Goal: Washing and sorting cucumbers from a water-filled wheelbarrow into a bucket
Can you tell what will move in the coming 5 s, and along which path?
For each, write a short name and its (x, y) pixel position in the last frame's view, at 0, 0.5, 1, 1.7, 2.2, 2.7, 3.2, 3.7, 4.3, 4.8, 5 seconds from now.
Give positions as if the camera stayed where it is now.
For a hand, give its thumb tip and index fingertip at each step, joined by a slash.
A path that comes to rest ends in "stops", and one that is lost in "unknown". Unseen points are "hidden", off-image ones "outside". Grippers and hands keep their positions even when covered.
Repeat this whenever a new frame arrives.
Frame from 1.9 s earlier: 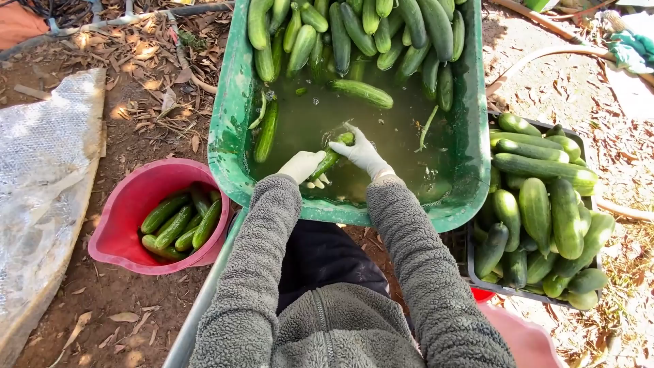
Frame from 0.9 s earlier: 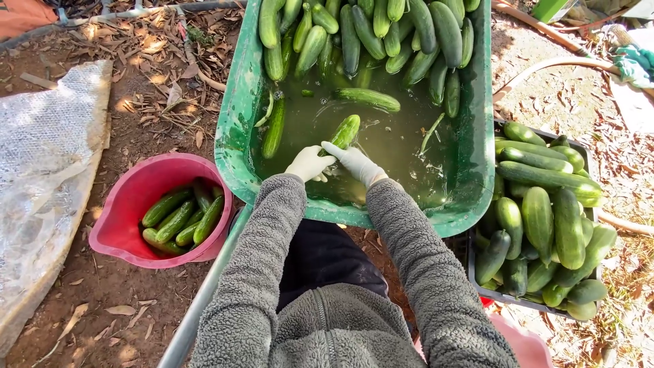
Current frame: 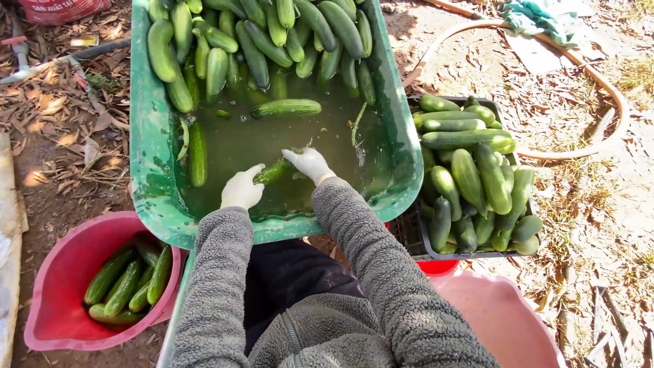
medium green cucumber: (275, 171) (271, 162) (268, 168) (262, 167) (268, 157) (275, 175) (267, 154) (270, 155) (204, 137) (88, 258) (112, 257)
left hand: (263, 183)/(265, 168) (280, 174)/(267, 184) (261, 189)/(261, 170) (268, 187)/(261, 178) (282, 188)/(266, 186) (273, 191)/(264, 183) (281, 168)/(270, 170) (274, 174)/(267, 139) (233, 156)/(205, 120) (109, 244)/(109, 249) (145, 245)/(137, 243)
right hand: (282, 152)/(302, 153) (282, 137)/(285, 134) (275, 146)/(281, 143) (268, 146)/(278, 144) (284, 130)/(286, 123) (283, 155)/(304, 156) (282, 136)/(276, 122) (290, 123)/(283, 117) (291, 118)/(286, 119) (283, 120)/(280, 120) (284, 119)/(280, 121)

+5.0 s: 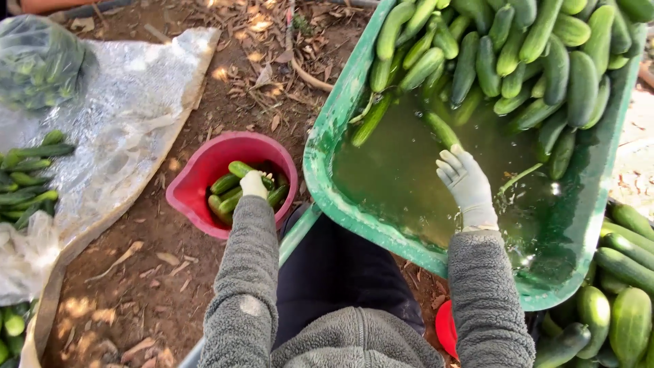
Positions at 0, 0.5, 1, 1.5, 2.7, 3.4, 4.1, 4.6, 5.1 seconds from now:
medium green cucumber: (250, 174) (255, 167) (267, 164) stops
long striped green cucumber: (442, 132) (442, 132) (442, 137) (420, 165) (421, 161) (420, 170) (416, 170) stops
left hand: (266, 174)/(261, 168) (274, 176)/(253, 170) (278, 175)/(253, 167) (300, 92)/(286, 69) (400, 140)/(405, 134) (401, 191)/(398, 172) (394, 175)/(406, 161) (410, 162)/(404, 159) (401, 146)/(410, 147)
right hand: (460, 149)/(451, 146) (460, 154)/(477, 142) (436, 156)/(458, 145) (429, 182)/(438, 164) (448, 149)/(446, 160) (444, 158)/(445, 161) (435, 164)/(442, 165) (411, 187)/(430, 174) (431, 165)/(431, 181)

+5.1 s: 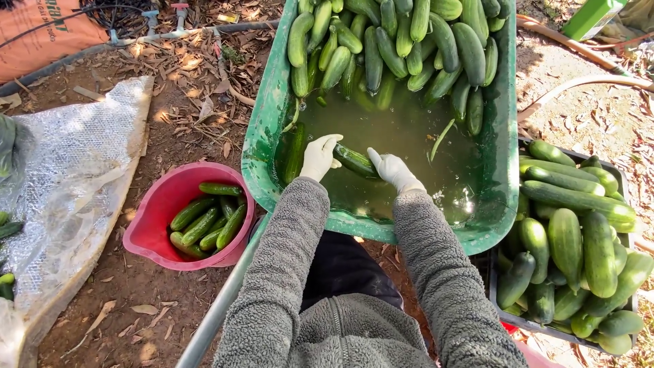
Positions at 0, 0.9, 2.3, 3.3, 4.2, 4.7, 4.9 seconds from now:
long striped green cucumber: (356, 160) (346, 159) (354, 165) (362, 172) (355, 164) (363, 151) (356, 141)
left hand: (333, 139)/(342, 138) (332, 135)/(339, 136) (356, 158)/(351, 154) (357, 193)/(350, 175) (346, 186)/(343, 164) (340, 173)/(343, 152) (333, 157)/(336, 138)
right hand: (368, 150)/(376, 165) (343, 182)/(354, 162) (362, 148)/(374, 151) (376, 146)/(386, 159) (368, 146)/(374, 147) (378, 136)/(383, 135) (386, 118)/(392, 120)

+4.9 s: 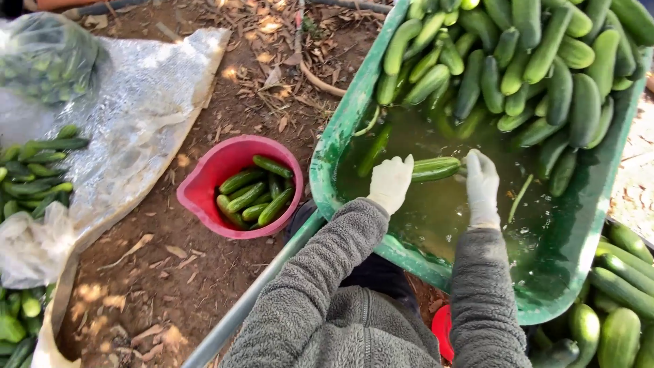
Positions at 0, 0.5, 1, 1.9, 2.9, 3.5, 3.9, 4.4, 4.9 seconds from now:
long striped green cucumber: (431, 169) (364, 122) (233, 162) (221, 168) (223, 180) stops
dark green cucumber: (468, 86) (468, 86) (468, 86) (458, 141) (442, 194) (437, 203) (432, 199) (441, 203) (442, 192)
left hand: (398, 174)/(408, 156) (345, 156)/(341, 111) (227, 186)/(215, 162) (224, 176)/(208, 159) (415, 210)/(427, 172) (433, 225)/(431, 193) (427, 207)/(423, 190) (426, 221)/(422, 195) (428, 208)/(429, 180)
right hand: (469, 151)/(473, 152) (470, 120)/(480, 118) (451, 104)/(467, 111) (467, 165)/(454, 170) (459, 194)/(458, 191) (443, 181)/(460, 186) (458, 190)/(461, 193) (474, 186)/(471, 191) (427, 186)/(434, 191)

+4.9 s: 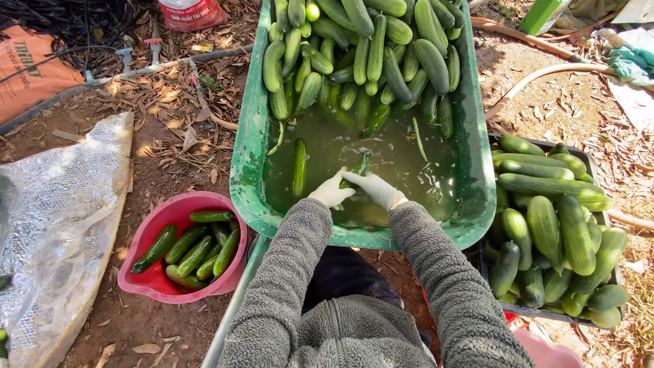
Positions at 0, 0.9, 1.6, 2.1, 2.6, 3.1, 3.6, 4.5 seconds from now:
left hand: (354, 192)/(346, 169) (355, 177)/(349, 164) (345, 168)/(336, 171) (351, 162)/(352, 174) (356, 189)/(349, 176) (355, 196)/(347, 178) (350, 177)/(349, 173) (342, 170)/(336, 170)
right hand: (337, 172)/(351, 175) (381, 152)/(388, 162) (337, 182)/(343, 195) (341, 164)/(351, 169) (396, 172)/(386, 156) (369, 163)/(383, 169) (356, 163)/(381, 147) (352, 192)/(363, 167)

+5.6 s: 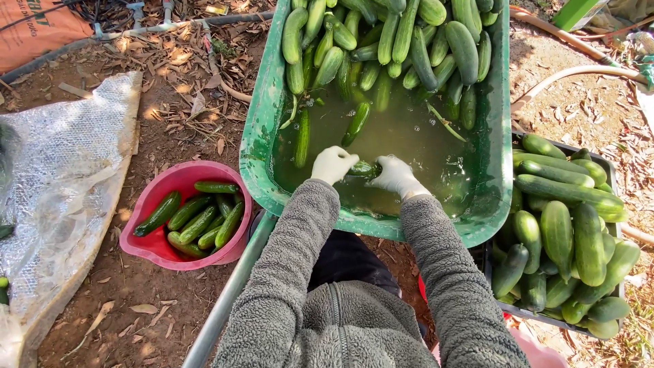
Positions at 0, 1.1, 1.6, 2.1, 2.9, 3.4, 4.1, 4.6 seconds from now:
long striped green cucumber: (157, 213) (157, 213) (157, 213) (156, 206) (162, 209) (173, 201) (166, 201) (166, 201)
dark green cucumber: (363, 169) (203, 130) (191, 199) (186, 205) stops
small glossy green cucumber: (356, 123) (356, 123) (356, 123) (356, 123) (356, 123) (356, 123) (293, 61) (346, 124)
left hand: (362, 160)/(354, 161) (210, 154)/(185, 140) (192, 216)/(175, 206) (172, 208)/(165, 207) (150, 229)/(150, 226) (166, 217)/(162, 211) (159, 233)/(152, 239) (237, 124)/(226, 101)
right hand: (368, 186)/(372, 163) (380, 154)/(396, 130) (374, 149)/(389, 129) (374, 145)/(389, 126) (386, 151)/(401, 131) (385, 150)/(400, 132) (321, 120)/(351, 101) (356, 163)/(361, 146)

